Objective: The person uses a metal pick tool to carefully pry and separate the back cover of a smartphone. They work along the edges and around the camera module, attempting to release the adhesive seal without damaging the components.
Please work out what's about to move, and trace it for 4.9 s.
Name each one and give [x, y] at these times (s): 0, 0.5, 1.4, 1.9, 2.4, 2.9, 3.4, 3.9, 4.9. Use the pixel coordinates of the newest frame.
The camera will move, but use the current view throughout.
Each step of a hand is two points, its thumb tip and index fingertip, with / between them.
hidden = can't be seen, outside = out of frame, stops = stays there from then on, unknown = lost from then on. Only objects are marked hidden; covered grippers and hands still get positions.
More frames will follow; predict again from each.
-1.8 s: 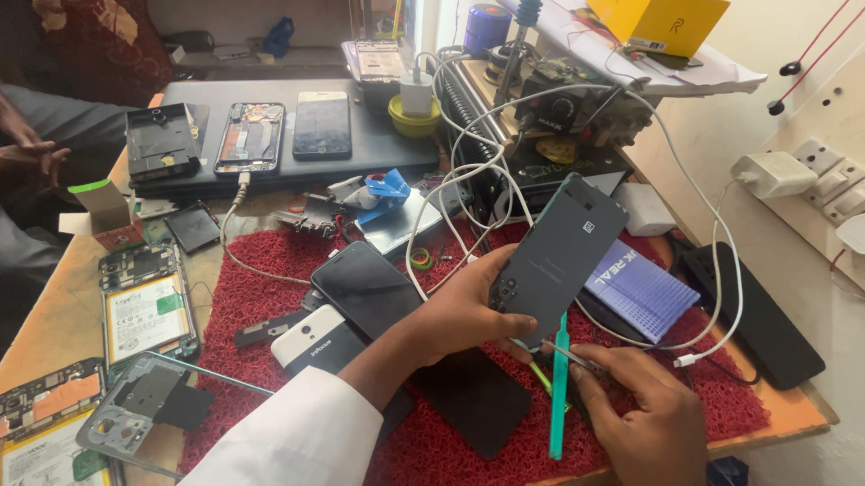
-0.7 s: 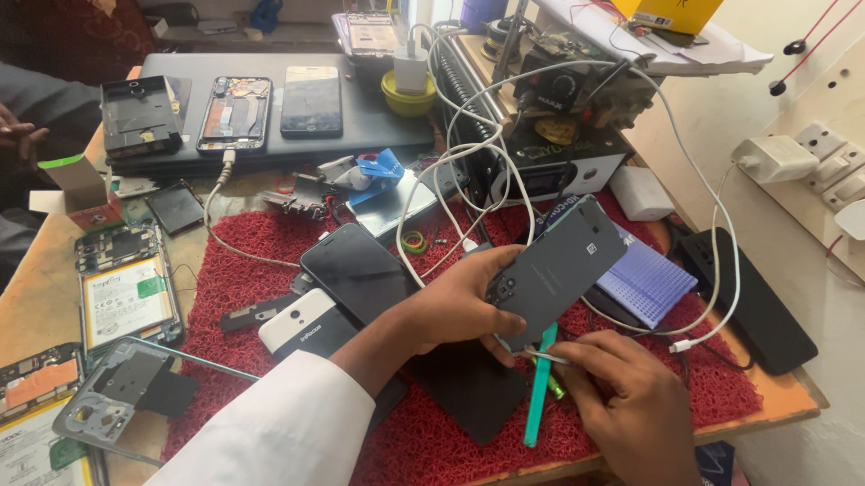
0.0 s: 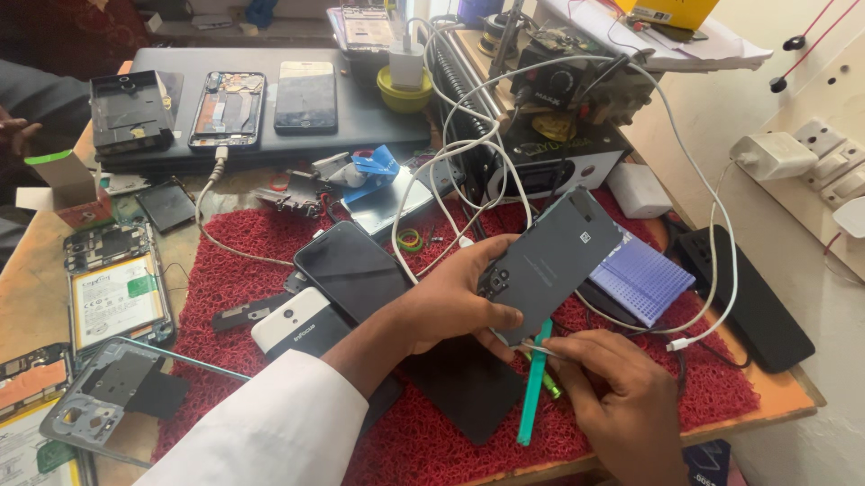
phone back cover, gray inside and mint outside: [549, 266] [551, 258] [543, 241] [541, 241] [543, 241] [547, 238] [549, 237] [551, 233] [550, 310]
metal tweezers-like pick tool: [549, 352] [552, 347] [560, 345] [558, 341] [556, 341] [556, 343] [562, 342] [563, 340] [587, 404]
left hand: [521, 318]/[532, 246] [523, 314]/[533, 241] [526, 301]/[531, 235] [527, 304]/[530, 234] [526, 305]/[529, 222] [532, 304]/[533, 225] [532, 303]/[532, 227] [536, 306]/[537, 275] [537, 343]/[542, 275]
right hand: [554, 358]/[550, 338] [554, 351]/[551, 335] [561, 354]/[565, 332] [563, 352]/[568, 331] [560, 348]/[564, 331] [563, 350]/[558, 336] [566, 348]/[562, 331] [564, 347]/[564, 332] [587, 385]/[584, 372]

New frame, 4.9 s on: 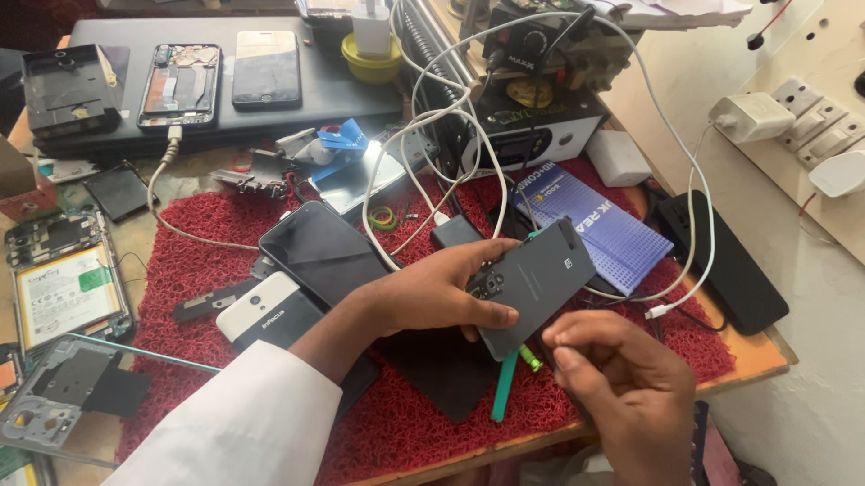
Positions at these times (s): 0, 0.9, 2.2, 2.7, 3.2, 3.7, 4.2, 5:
phone back cover, gray inside and mint outside: [530, 286] [544, 271] [542, 227] [545, 262] [564, 306] [552, 224] [562, 218] [554, 219]
metal tweezers-like pick tool: [568, 378] hidden hidden hidden [739, 319] [590, 315] [574, 299] [566, 300]
left hand: [517, 320]/[522, 251] [509, 316]/[523, 244] [483, 256]/[508, 249] [501, 270]/[506, 263] [526, 296]/[549, 276] [505, 234]/[533, 229] [503, 232]/[533, 219] [503, 232]/[532, 217]
right hand: [568, 360]/[564, 347] [634, 343]/[651, 313] unknown

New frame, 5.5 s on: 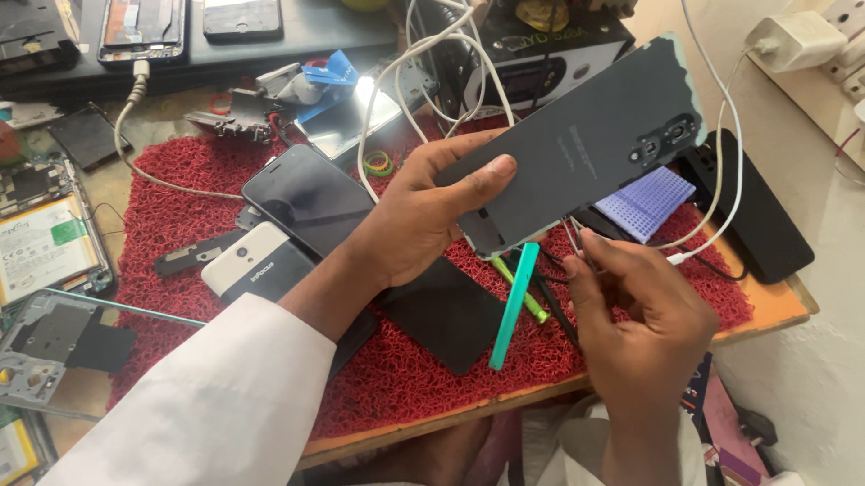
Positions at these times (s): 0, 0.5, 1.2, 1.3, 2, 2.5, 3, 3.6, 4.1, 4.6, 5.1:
phone back cover, gray inside and mint outside: [572, 149] [567, 153] [575, 166] [572, 166] [576, 177] [589, 170] [580, 165] [575, 171] [575, 170] [574, 178] [573, 165]
metal tweezers-like pick tool: [577, 243] [572, 240] [584, 255] [581, 254] [588, 247] [586, 245] [587, 242] [591, 257] [581, 241] [581, 252] [582, 241]
left hand: [502, 163]/[538, 146] [500, 161]/[535, 146] [510, 165]/[539, 154] [512, 166]/[540, 155] [534, 207]/[552, 195] [540, 223]/[547, 210] [539, 214]/[543, 203] [538, 210]/[542, 197] [537, 210]/[537, 198] [538, 218]/[537, 201] [535, 208]/[540, 187]
right hand: [573, 260]/[590, 233] [572, 256]/[585, 236] [577, 258]/[587, 244] [576, 258]/[586, 246] [588, 252]/[586, 242] [590, 255]/[590, 242] [587, 253]/[596, 236] [577, 257]/[587, 242] [581, 247]/[583, 240] [588, 246]/[578, 246] [586, 254]/[592, 241]

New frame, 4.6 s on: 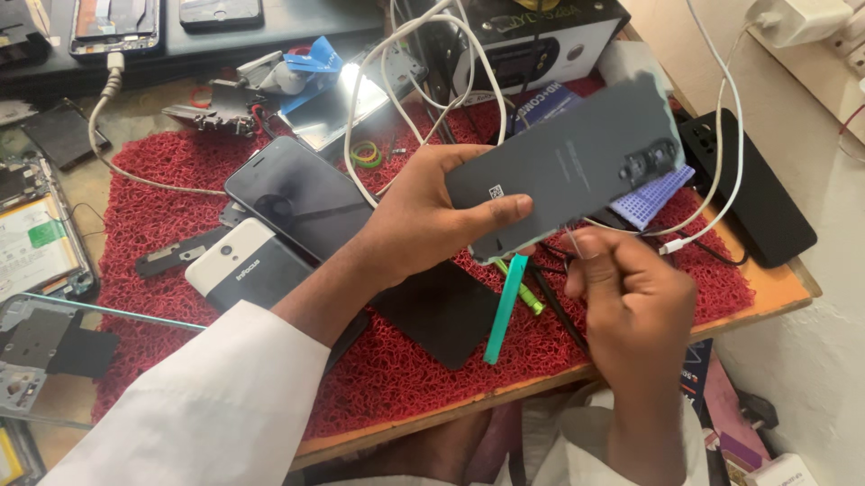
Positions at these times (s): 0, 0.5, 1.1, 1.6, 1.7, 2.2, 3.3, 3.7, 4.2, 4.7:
metal tweezers-like pick tool: [574, 244] [575, 233] [588, 233] [586, 232] [589, 231] [589, 236] [598, 230] [601, 239] [596, 232] [595, 228]
right hand: [582, 237]/[571, 237] [579, 247]/[585, 232] [586, 245]/[592, 234] [588, 244]/[600, 234] [591, 241]/[598, 230] [589, 250]/[598, 239] [594, 242]/[602, 232] [589, 245]/[606, 236] [592, 243]/[602, 231] [595, 240]/[599, 229]

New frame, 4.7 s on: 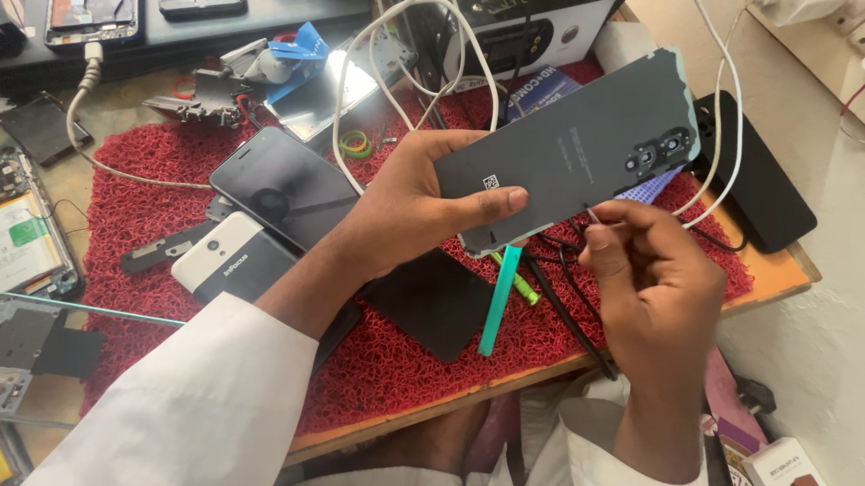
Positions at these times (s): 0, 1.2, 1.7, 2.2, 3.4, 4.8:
phone back cover, gray inside and mint outside: [568, 154] [529, 200] [527, 199] [531, 183] [553, 110] [434, 303]
metal tweezers-like pick tool: [595, 219] hidden hidden hidden [544, 267] [567, 264]
left hand: [520, 204]/[528, 175] [511, 224]/[521, 174] [510, 224]/[519, 171] [511, 212]/[517, 161] [483, 127]/[521, 115] [492, 208]/[494, 203]
right hand: [595, 230]/[599, 219] [699, 319]/[683, 310] [674, 291]/[681, 265] [754, 279]/[737, 280] [536, 271]/[539, 250] [570, 281]/[575, 259]

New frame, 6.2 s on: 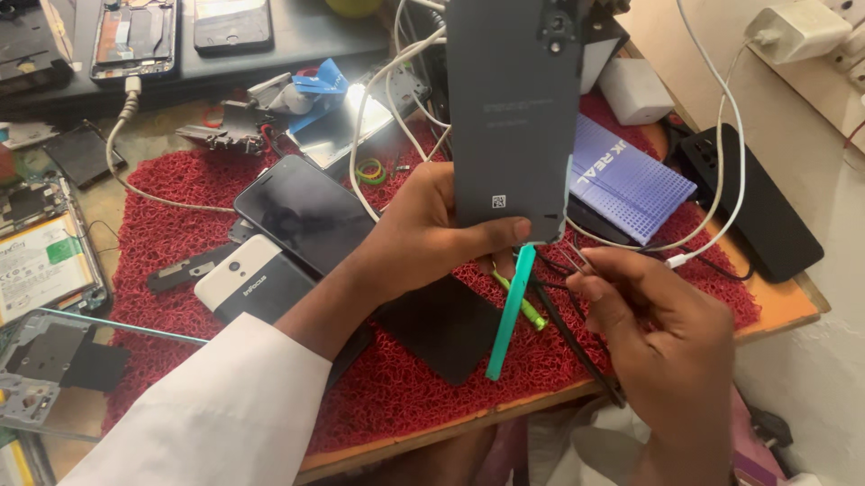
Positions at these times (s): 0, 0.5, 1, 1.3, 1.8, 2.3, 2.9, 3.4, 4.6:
right hand: [590, 281]/[593, 253] [583, 279]/[587, 251] [577, 282]/[579, 258] [573, 284]/[574, 265] [583, 278]/[577, 273] [579, 284]/[570, 281] [574, 271]/[585, 251] [575, 266]/[585, 248] [579, 263]/[583, 242]

